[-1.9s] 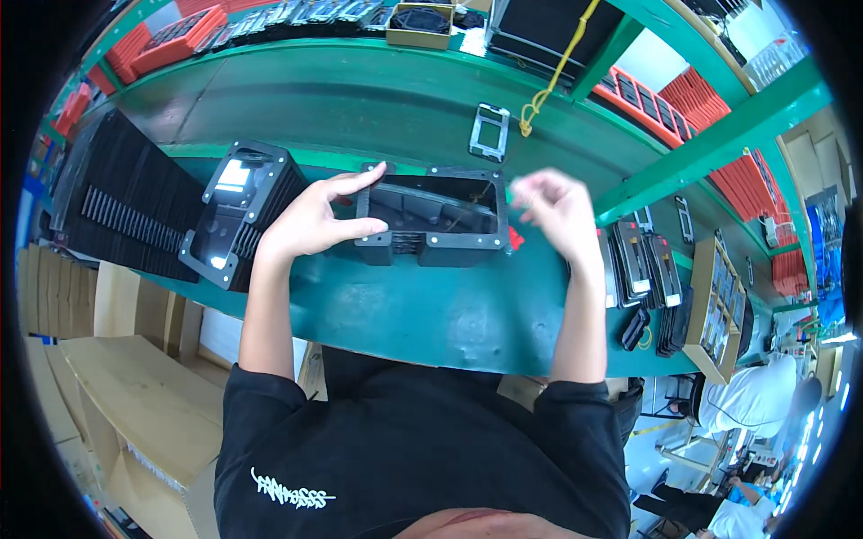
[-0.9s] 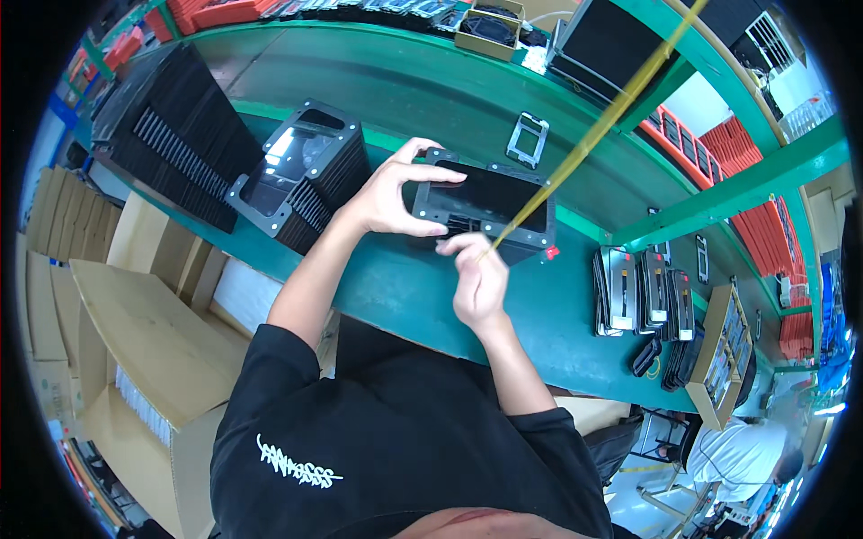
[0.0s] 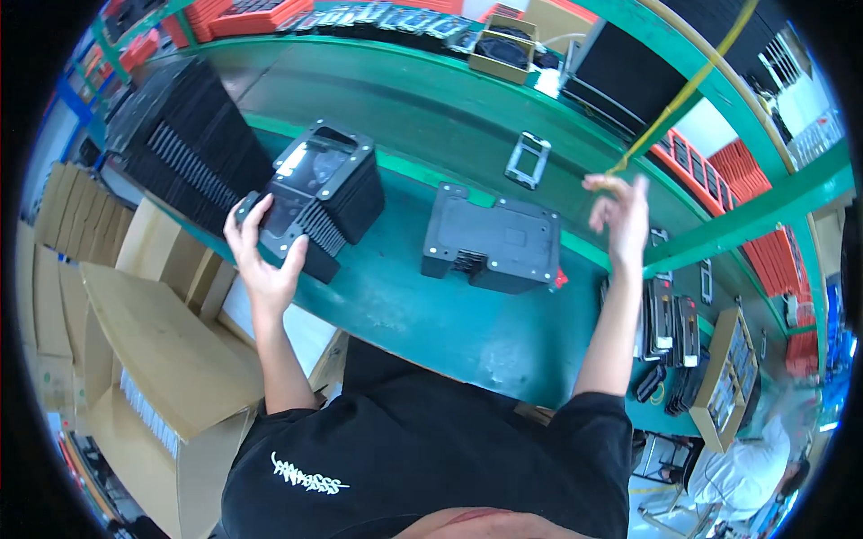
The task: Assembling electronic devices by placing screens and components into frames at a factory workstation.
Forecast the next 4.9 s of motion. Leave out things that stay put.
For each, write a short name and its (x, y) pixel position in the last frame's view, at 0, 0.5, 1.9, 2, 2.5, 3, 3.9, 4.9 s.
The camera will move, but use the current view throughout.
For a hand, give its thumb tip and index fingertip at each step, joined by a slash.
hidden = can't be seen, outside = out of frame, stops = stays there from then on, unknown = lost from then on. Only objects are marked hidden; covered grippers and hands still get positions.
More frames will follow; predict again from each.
thin pick tool on yellow cord: (603, 182) (575, 198) stops
silver phone mid-frame: (527, 160) (531, 167) (497, 232) (498, 236) (517, 242) stops
phone screen panel: (630, 325) (630, 325) (630, 325) (630, 325) (631, 312) (549, 330) (471, 300) (533, 229)
left hand: (302, 241)/(270, 201) (304, 242)/(271, 198) (475, 257)/(455, 219) (477, 261)/(454, 222) (421, 333)/(431, 327) (523, 371)/(538, 301) (418, 287)/(476, 275) (500, 245)/(515, 181)
right hand: (629, 178)/(591, 186) (545, 161)/(554, 161) (515, 233)/(528, 240) (512, 241)/(525, 245) (617, 327)/(632, 317) (528, 357)/(531, 338) (573, 274)/(576, 271) (588, 226)/(580, 224)

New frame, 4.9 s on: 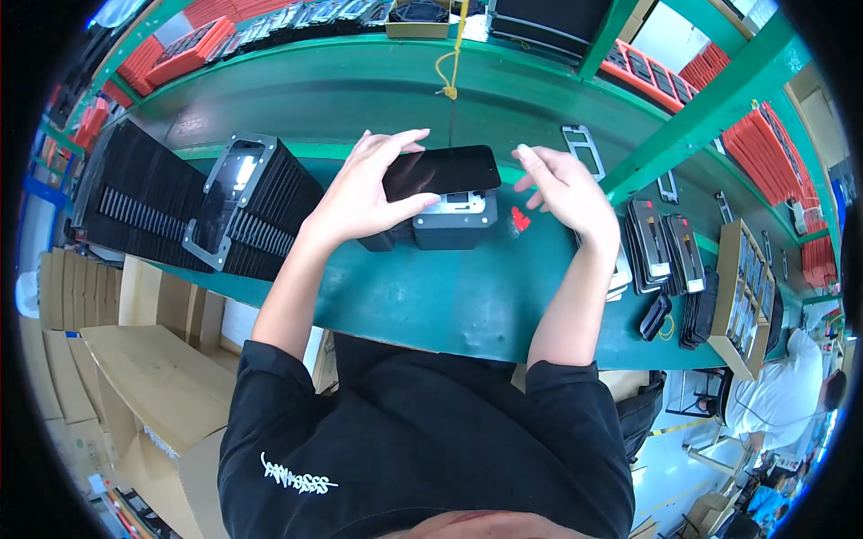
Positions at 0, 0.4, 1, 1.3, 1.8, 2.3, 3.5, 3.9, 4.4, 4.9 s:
thin pick tool on yellow cord: (450, 119) (450, 119) (450, 119) (450, 119) (409, 241) (396, 242) (423, 122) stops
black fixture tray: (431, 202) (431, 202) (431, 202) (431, 202) (431, 202) (422, 193) (222, 197) stops
silver phone mid-frame: (583, 151) (583, 151) (583, 151) (583, 151) (583, 151) (583, 151) (583, 151) (524, 123) (392, 182) (382, 196)
phone screen panel: (441, 172) (430, 185) (429, 184) (420, 190) (416, 186) (418, 192) (221, 195) stops
left hand: (425, 201)/(422, 130) (417, 216)/(419, 138) (416, 217)/(419, 144) (370, 217)/(372, 165) (378, 226)/(390, 173) (386, 241)/(395, 180) (273, 301)/(217, 258) (398, 242)/(372, 147) (396, 254)/(360, 160) (392, 258)/(366, 170)
right hand: (520, 154)/(517, 155) (476, 189)/(496, 201) (476, 196)/(503, 201) (475, 196)/(502, 204) (432, 256)/(441, 272) (397, 279)/(404, 276) (558, 120)/(558, 114) (548, 123)/(556, 124) (457, 180)/(476, 183) (441, 194)/(459, 195)

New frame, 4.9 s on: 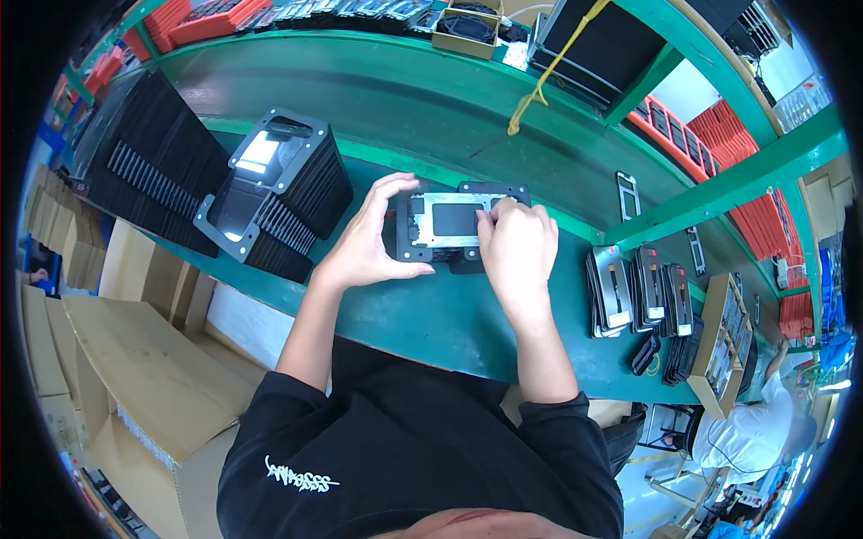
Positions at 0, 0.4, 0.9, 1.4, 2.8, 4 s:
silver phone mid-frame: (461, 220) (477, 224) (509, 232) stops
phone screen panel: (612, 288) (612, 288) (564, 286) (480, 335) (443, 244) (483, 207)
left hand: (428, 274)/(418, 182) (416, 263)/(412, 202) (453, 334)/(477, 279) (471, 357)/(476, 294) (387, 237)/(461, 224) (461, 229)/(467, 158)
right hand: (483, 219)/(500, 222) (499, 243)/(511, 230) (561, 316)/(569, 300) (492, 326)/(486, 327) (666, 469)/(668, 457) unknown

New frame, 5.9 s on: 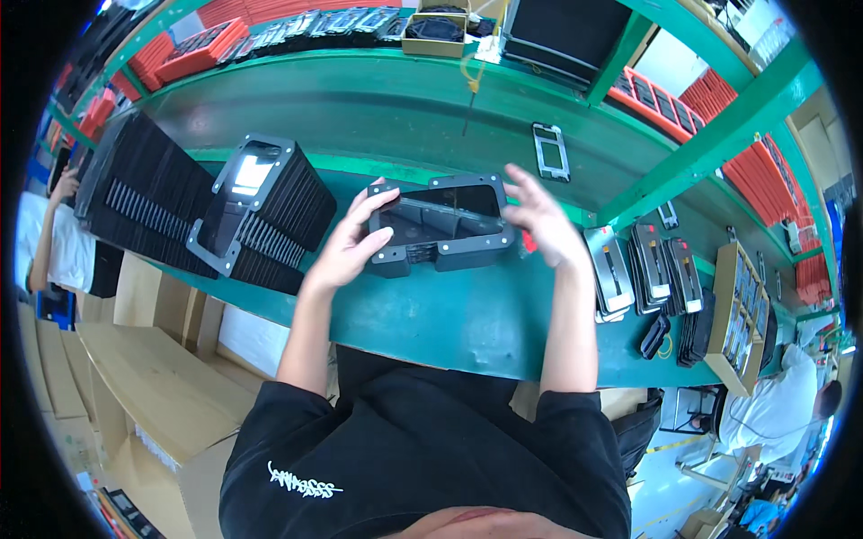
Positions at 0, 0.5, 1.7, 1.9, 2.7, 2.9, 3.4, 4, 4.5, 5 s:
thin pick tool on yellow cord: (468, 115) (430, 266) (529, 202) (463, 78) stops
black fixture tray: (440, 220) (436, 219) (237, 200) stops
silver phone mid-frame: (550, 151) (550, 151) (550, 151) (550, 151) (547, 209) (469, 289) (427, 222) (456, 223) stops
phone screen panel: (440, 216) (436, 216) (235, 197) stops
phone screen panel: (608, 269) (608, 269) (608, 269) (608, 269) (608, 269) (608, 269) (608, 269) (605, 262) (476, 308) (440, 292)
left hand: (390, 237)/(395, 191) (391, 237)/(405, 192) (236, 249)/(203, 210) (239, 245)/(207, 209) (239, 247)/(189, 214) (312, 301)/(287, 269) (402, 251)/(393, 218) (372, 337)/(399, 333) (472, 364)/(481, 292) (427, 332)/(443, 283)
right hand: (517, 188)/(520, 158) (423, 292)/(460, 301) (538, 189)/(524, 203) (543, 149)/(533, 145) (569, 198)/(574, 200) (507, 270)/(509, 262) (461, 220)/(473, 221) (604, 283)/(617, 270) (485, 327)/(491, 300) (516, 251)/(518, 254)

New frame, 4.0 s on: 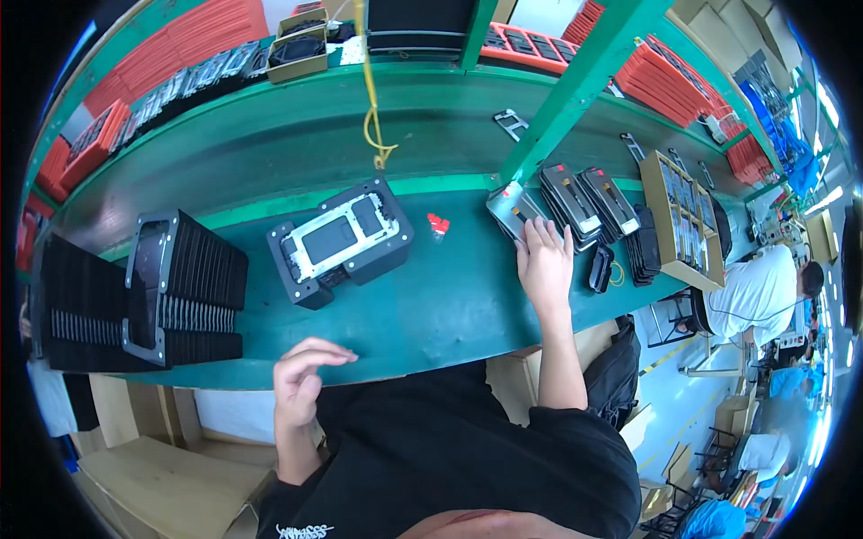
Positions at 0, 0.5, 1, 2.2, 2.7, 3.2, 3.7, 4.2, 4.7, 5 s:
thin pick tool on yellow cord: (380, 177) (380, 177) (380, 177) (380, 177) (380, 177) (380, 177) (380, 177) (377, 187) (339, 289) (321, 253)
black fixture tray: (340, 239) (340, 239) (340, 239) (340, 239) (340, 239) (340, 239) (340, 237) (337, 241) (337, 237) (299, 237)
phone screen panel: (520, 216) (397, 309) (362, 306) (341, 215) (351, 221) (347, 228) (339, 233) (336, 237) (336, 235) (299, 234)
left hand: (317, 372)/(341, 358) (420, 363)/(402, 290) (364, 348)/(367, 295) (342, 243)/(307, 184) (349, 255)/(322, 187) (346, 260)/(315, 194) (305, 278)/(282, 232) (294, 267)/(292, 222) (314, 283)/(307, 236) (309, 280)/(280, 218)
right hand: (528, 235)/(536, 219) (415, 324)/(411, 296) (422, 238)/(426, 241) (418, 183)/(409, 164) (396, 213)/(391, 175) (391, 226)/(389, 180) (395, 226)/(387, 179) (381, 144)/(355, 141) (335, 307)/(351, 320) (355, 217)/(366, 264)

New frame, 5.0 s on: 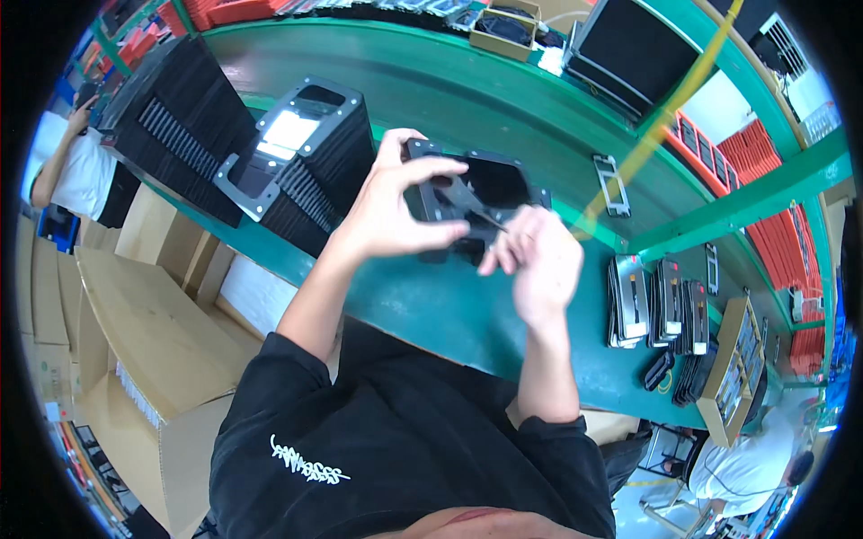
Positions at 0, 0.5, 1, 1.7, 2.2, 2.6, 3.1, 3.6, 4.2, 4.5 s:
thin pick tool on yellow cord: (491, 221) (600, 224) (533, 96) stops
black fixture tray: (465, 193) (293, 140) (286, 137) stops
silver phone mid-frame: (611, 185) (611, 185) (577, 168) (505, 206) (486, 216) (496, 214) stops
phone screen panel: (467, 190) (292, 137) (284, 135) stops
phone screen panel: (630, 296) (630, 296) (630, 296) (630, 296) (630, 296) (631, 285) (479, 289) (497, 320) (483, 267) (486, 232)
left hand: (453, 236)/(458, 166) (278, 183)/(246, 138) (379, 266)/(364, 195) (450, 262)/(447, 158) (446, 265)/(459, 209) (371, 254)/(380, 211) (499, 355)/(494, 265) (477, 353)/(486, 281) (431, 254)/(489, 267) (431, 217)/(484, 232)
right hand: (548, 213)/(523, 255) (630, 200)/(607, 213) (581, 165)/(585, 161) (529, 208)/(545, 213) (506, 221)/(520, 222) (616, 295)/(626, 284) (502, 333)/(498, 303) (516, 326)/(514, 327) (496, 311)/(475, 273) (504, 281)/(483, 232)

